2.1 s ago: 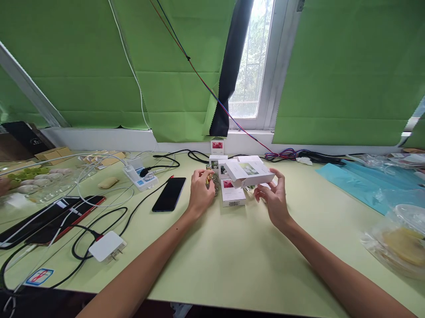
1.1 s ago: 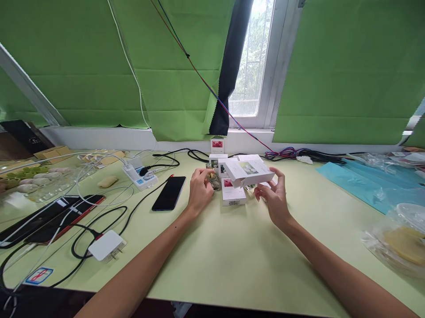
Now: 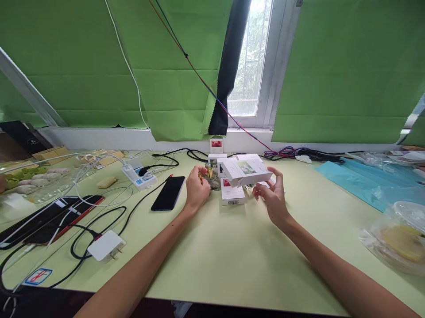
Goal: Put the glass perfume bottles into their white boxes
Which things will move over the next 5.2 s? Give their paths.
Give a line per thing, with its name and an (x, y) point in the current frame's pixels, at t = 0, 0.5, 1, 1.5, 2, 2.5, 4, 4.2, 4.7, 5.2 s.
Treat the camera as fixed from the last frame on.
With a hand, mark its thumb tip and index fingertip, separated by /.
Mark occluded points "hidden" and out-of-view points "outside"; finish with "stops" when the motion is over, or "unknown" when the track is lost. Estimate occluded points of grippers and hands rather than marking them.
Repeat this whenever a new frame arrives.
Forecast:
white perfume box with green picture: (245, 170) (244, 170) (243, 171) (242, 175) stops
round glass perfume bottle with silver cap: hidden hidden hidden hidden hidden hidden (197, 199) (198, 201) (201, 205) (207, 211)
left hand: (203, 181)/(206, 173) (206, 179)/(207, 173) (216, 174)/(211, 169) (204, 166)/(214, 167) (200, 164)/(212, 165) (195, 162)/(206, 167) (198, 167)/(199, 176) (199, 168)/(199, 177) (203, 168)/(203, 181) (213, 172)/(210, 185)

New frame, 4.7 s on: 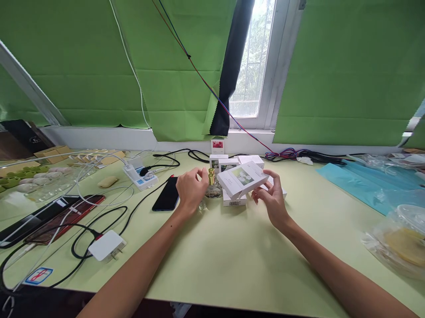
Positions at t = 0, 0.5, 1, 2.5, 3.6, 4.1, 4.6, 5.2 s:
white perfume box with green picture: (242, 178) (242, 179) (244, 177) (241, 177) (233, 177) (231, 177) (228, 173) (229, 174)
round glass perfume bottle with silver cap: (203, 206) (208, 212) (214, 216) stops
left hand: (205, 169)/(204, 181) (214, 172)/(211, 186) (223, 179)/(219, 194) (221, 178)/(225, 178) (228, 183)/(232, 176) (227, 182)/(235, 181) (224, 178)/(231, 175) (224, 179)/(230, 173)
right hand: (256, 188)/(263, 174) (256, 187)/(263, 173) (258, 187)/(266, 173) (257, 189)/(261, 172) (249, 192)/(251, 172) (248, 192)/(250, 172) (248, 188)/(252, 181) (225, 222)/(218, 199)

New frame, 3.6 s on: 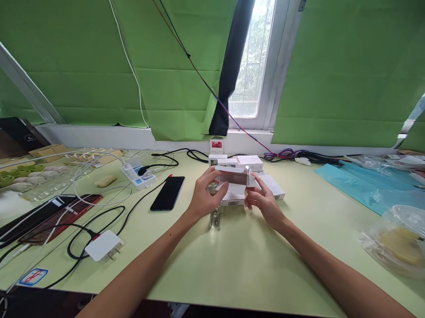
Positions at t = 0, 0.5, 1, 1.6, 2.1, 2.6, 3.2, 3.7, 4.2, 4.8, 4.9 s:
white perfume box with green picture: (232, 177) (231, 177) (227, 173) (228, 174) (230, 177) (231, 179) (230, 177) (227, 173) (220, 175) (225, 184) (228, 185)
round glass perfume bottle with silver cap: (216, 216) (216, 216) (216, 216) (216, 216) (221, 216) (225, 216) (228, 218) (233, 216) (238, 209) stops
left hand: (228, 183)/(231, 176) (226, 182)/(234, 180) (223, 178)/(231, 175) (223, 179)/(229, 173) (224, 179)/(231, 174) (226, 181)/(233, 177) (227, 180)/(232, 175) (223, 175)/(227, 174) (208, 170)/(216, 178) (213, 177)/(220, 193) (214, 179)/(222, 194)
right hand: (248, 192)/(250, 172) (247, 192)/(249, 172) (247, 188)/(251, 181) (224, 221)/(218, 199) (222, 222)/(220, 209) (224, 227)/(222, 207) (229, 229)/(229, 221) (234, 226)/(234, 216) (237, 217)/(240, 209) stops

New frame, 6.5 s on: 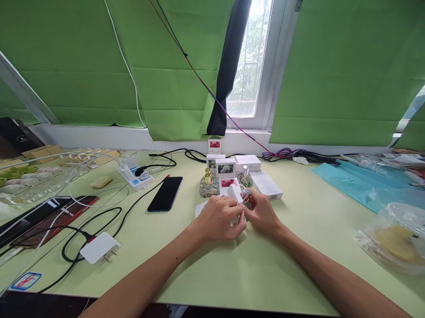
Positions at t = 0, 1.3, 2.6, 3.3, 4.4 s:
white perfume box with green picture: (222, 207) (224, 210) (220, 213) (221, 221) (222, 220)
left hand: (239, 215)/(234, 221) (246, 221)/(244, 222) (241, 212)/(235, 224) (234, 199)/(228, 209) (238, 201)/(237, 202)

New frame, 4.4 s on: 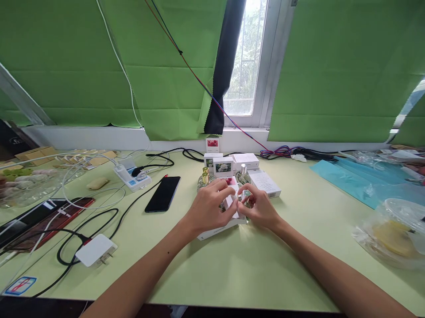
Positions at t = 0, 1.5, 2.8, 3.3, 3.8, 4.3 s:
white perfume box with green picture: (219, 219) (220, 216) (223, 209) (226, 206) (224, 208) (223, 210)
left hand: (235, 199)/(234, 201) (237, 224)/(233, 202) (239, 217)/(233, 199) (242, 212)/(234, 200) (237, 214)/(230, 202) (236, 217)/(230, 206)
right hand: (239, 205)/(239, 198) (239, 206)/(239, 198) (244, 200)/(244, 196) (245, 198)/(244, 196) (243, 200)/(243, 198) (242, 201)/(241, 199)

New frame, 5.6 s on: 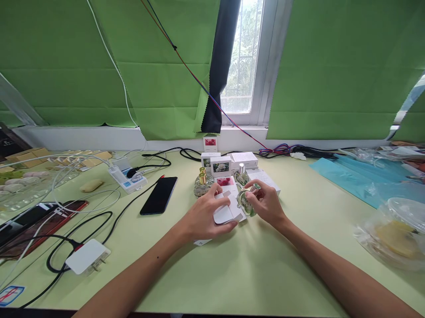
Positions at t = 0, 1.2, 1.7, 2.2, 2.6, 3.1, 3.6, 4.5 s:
round glass perfume bottle with silver cap: (247, 202) (242, 200) (241, 199) (240, 198) (238, 198) (238, 197) (238, 198) (237, 201)
left hand: (236, 224)/(229, 213) (239, 219)/(230, 205) (238, 219)/(230, 203) (237, 215)/(228, 200) (236, 212)/(227, 198) (236, 212)/(226, 197) (236, 213)/(226, 197) (240, 217)/(231, 200)
right hand: (246, 194)/(247, 192) (249, 187)/(249, 185) (248, 187)/(248, 186) (247, 186)/(246, 186) (247, 186)/(245, 185) (246, 187)/(245, 185) (246, 187)/(245, 185) (241, 191)/(238, 190)

